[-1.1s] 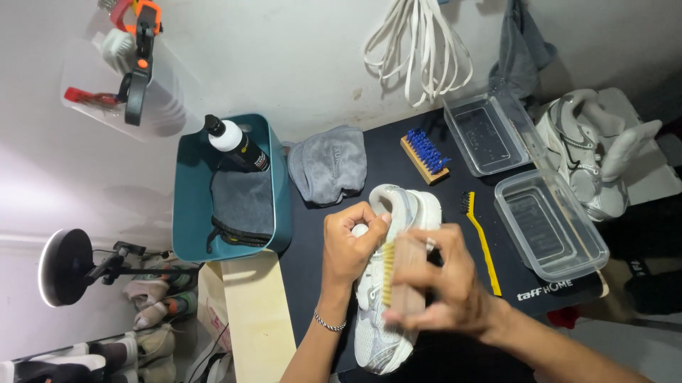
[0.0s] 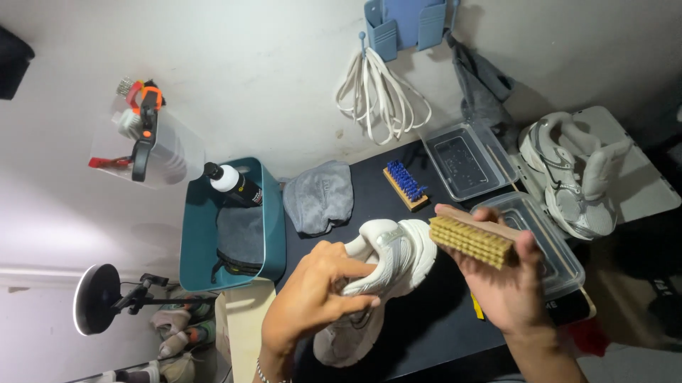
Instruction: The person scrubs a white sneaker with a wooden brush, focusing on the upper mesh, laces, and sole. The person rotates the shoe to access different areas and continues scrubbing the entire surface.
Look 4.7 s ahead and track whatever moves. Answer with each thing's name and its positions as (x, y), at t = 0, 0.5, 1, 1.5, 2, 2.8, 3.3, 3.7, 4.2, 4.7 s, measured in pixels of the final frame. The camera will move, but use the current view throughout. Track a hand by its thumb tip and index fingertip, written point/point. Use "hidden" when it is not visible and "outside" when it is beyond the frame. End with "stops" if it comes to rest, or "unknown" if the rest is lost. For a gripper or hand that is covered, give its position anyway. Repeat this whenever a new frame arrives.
white and silver sneaker: (375, 282) (393, 269) (393, 263) (375, 278) (374, 273) (364, 275) (360, 260) (357, 268) (355, 275) (355, 280)
wooden brush with yellow bristles: (475, 236) (474, 265) (558, 248) (534, 244) (536, 239) (447, 264) (447, 256) (436, 293) (429, 272) (433, 260)
left hand: (382, 300)/(374, 287) (359, 292)/(380, 288) (381, 290)/(398, 289) (371, 300)/(386, 307) (418, 308)/(417, 299) (426, 313)/(413, 291) (390, 286)/(397, 256) (402, 297)/(403, 269) (411, 308)/(411, 309) (410, 321)/(401, 317)
right hand: (521, 236)/(472, 222) (511, 275)/(480, 252) (545, 293)/(553, 233) (544, 287)/(521, 241) (540, 284)/(532, 226) (428, 324)/(449, 276) (410, 306)/(445, 273) (419, 329)/(441, 282) (407, 320)/(399, 273) (427, 289)/(417, 251)

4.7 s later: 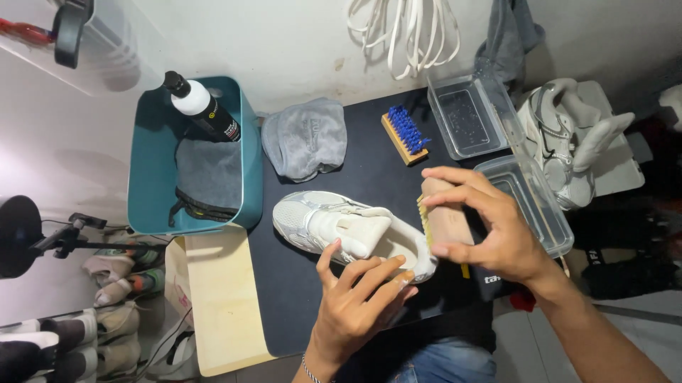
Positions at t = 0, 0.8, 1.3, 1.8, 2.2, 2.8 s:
white and silver sneaker: (353, 233) (349, 241) (352, 239) (362, 221) (365, 229) (377, 195)
wooden brush with yellow bristles: (444, 218) (426, 243) (390, 239) (409, 234) (454, 255) hidden
left hand: (412, 281)/(403, 276) (360, 231)/(319, 205) (341, 235)/(266, 232) (354, 215)/(291, 214) (337, 215)/(342, 203) (381, 211)/(363, 129)
right hand: (433, 248)/(426, 207) (429, 269)/(416, 220) (401, 252)/(384, 223) (412, 245)/(400, 219) (439, 268)/(434, 244) (382, 263)/(378, 235)

